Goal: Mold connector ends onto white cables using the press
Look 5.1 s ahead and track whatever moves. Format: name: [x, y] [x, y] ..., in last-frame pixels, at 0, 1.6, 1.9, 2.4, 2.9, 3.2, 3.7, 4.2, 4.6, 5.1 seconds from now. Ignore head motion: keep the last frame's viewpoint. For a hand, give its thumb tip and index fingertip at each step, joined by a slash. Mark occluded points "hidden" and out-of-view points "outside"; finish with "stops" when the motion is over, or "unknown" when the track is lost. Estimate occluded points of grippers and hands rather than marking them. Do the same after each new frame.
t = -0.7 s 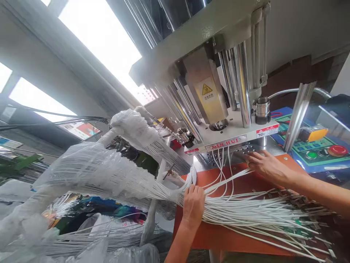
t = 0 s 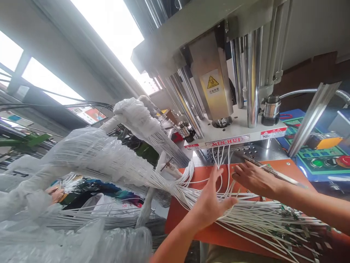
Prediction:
long metal connector fixture bar: [268, 169] hidden [261, 166] [261, 167] [260, 167] [260, 167] [260, 167] [259, 166] stops
small bunch of white cables: [230, 190] [232, 185] [231, 185] [236, 187] [238, 193] stops
left hand: [233, 202]/[220, 171] [251, 169]/[248, 169] [250, 166]/[251, 167] [259, 170]/[259, 179] [263, 179]/[259, 185] [263, 180]/[260, 185] [261, 181]/[260, 184] [260, 179]/[258, 182] [262, 178]/[259, 183] [262, 177]/[261, 185]

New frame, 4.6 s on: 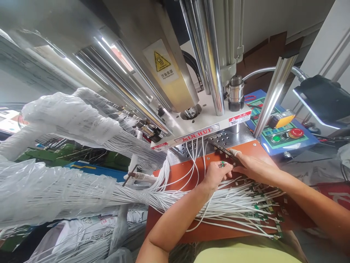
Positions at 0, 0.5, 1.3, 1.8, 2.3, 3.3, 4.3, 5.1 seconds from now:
small bunch of white cables: [214, 188] [214, 189] [213, 188] [211, 180] [212, 181] hidden [210, 177] [211, 176]
left hand: [234, 166]/[232, 172] [234, 166]/[234, 174] [233, 166]/[230, 172] [217, 159]/[217, 160] [226, 165]/[221, 169] unknown
right hand: [235, 168]/[230, 157] [235, 168]/[227, 157] [233, 168]/[230, 163] [231, 168]/[225, 156] [232, 168]/[225, 157] [228, 171]/[224, 160] stops

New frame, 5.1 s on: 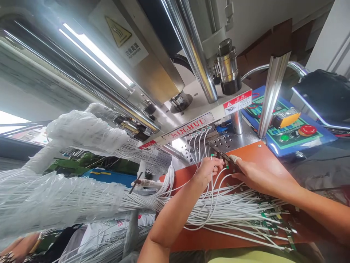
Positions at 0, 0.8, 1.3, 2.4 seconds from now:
left hand: [225, 161]/[223, 164] [226, 162]/[222, 165] [224, 162]/[222, 164] [212, 153]/[212, 152]

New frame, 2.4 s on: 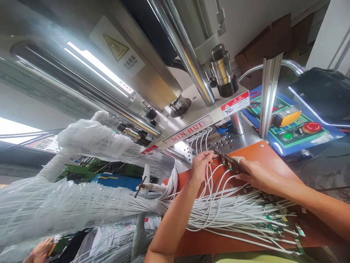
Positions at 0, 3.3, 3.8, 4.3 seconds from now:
long metal connector fixture bar: [234, 163] [232, 172] stops
long metal connector fixture bar: hidden hidden [203, 138] [247, 144]
small bunch of white cables: [199, 144] [200, 150] [204, 155] [153, 171]
left hand: [214, 154]/[214, 153] [199, 144]/[201, 147] [203, 150]/[206, 158] [139, 166]/[136, 174]

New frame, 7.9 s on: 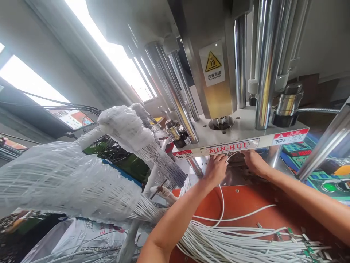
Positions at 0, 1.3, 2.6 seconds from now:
left hand: [226, 163]/[229, 157] [248, 174]/[247, 165] [231, 166]/[231, 164]
right hand: [244, 153]/[238, 153] [278, 201]/[278, 205] [232, 151]/[231, 151]

